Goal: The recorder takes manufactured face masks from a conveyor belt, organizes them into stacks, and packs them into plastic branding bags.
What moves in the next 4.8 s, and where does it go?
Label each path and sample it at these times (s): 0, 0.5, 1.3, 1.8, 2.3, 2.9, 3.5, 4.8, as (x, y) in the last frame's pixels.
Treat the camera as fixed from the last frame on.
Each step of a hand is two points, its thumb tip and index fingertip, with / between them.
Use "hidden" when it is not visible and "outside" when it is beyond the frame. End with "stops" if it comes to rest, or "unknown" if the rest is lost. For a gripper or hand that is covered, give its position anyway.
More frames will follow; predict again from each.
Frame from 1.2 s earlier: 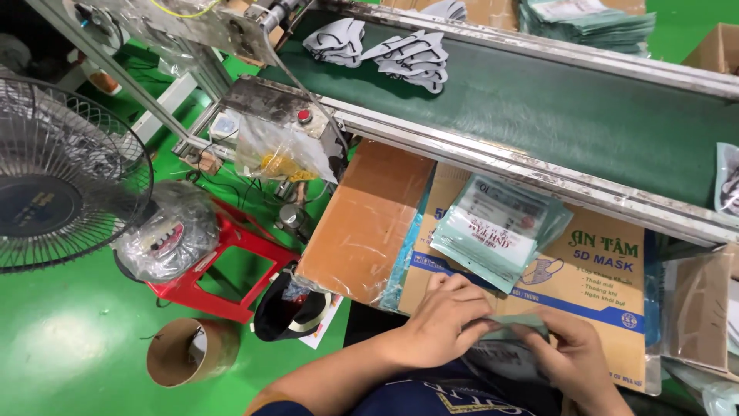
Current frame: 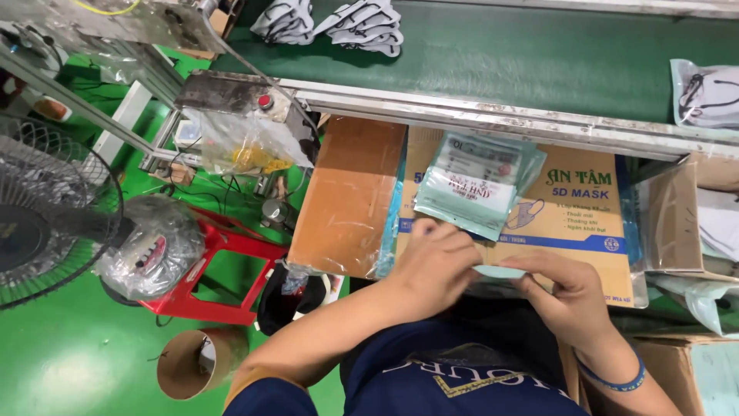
stack of grey face masks: (364, 28) (364, 28) (490, 12) (449, 257) (463, 279) (449, 245) (441, 229) (412, 235)
left hand: (474, 276)/(475, 267) (426, 124)/(419, 112) (474, 32)/(481, 24) (449, 210)/(451, 179) (393, 286)/(412, 302) (379, 253)/(382, 240) (427, 231)/(428, 220) (393, 253)/(391, 226)

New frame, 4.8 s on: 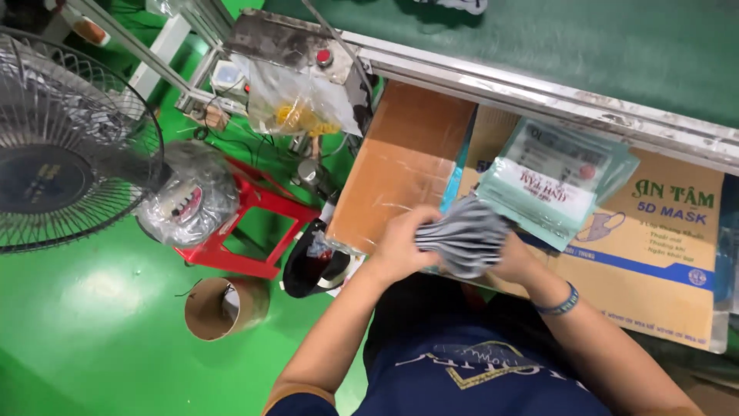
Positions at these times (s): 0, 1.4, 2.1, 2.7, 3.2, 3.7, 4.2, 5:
stack of grey face masks: (464, 237) (503, 262) (530, 224) hidden hidden hidden hidden hidden
teal plastic mask bag: (547, 183) (521, 198) (524, 227) (531, 287) (692, 203) outside outside hidden
stack of grey face masks: (453, 6) (453, 6) (453, 6) (453, 6) (453, 6) outside (557, 137) (451, 229)
left hand: (433, 247)/(434, 218) (477, 261)/(492, 244) (513, 247)/(529, 227) (509, 269)/(507, 261) (530, 165)/(529, 134) outside (554, 168)/(558, 130) (432, 257)/(436, 216)
right hand: (456, 255)/(455, 221) (527, 206)/(512, 201) (496, 275)/(500, 232) (537, 270)/(530, 261) (705, 224)/(695, 212) unknown

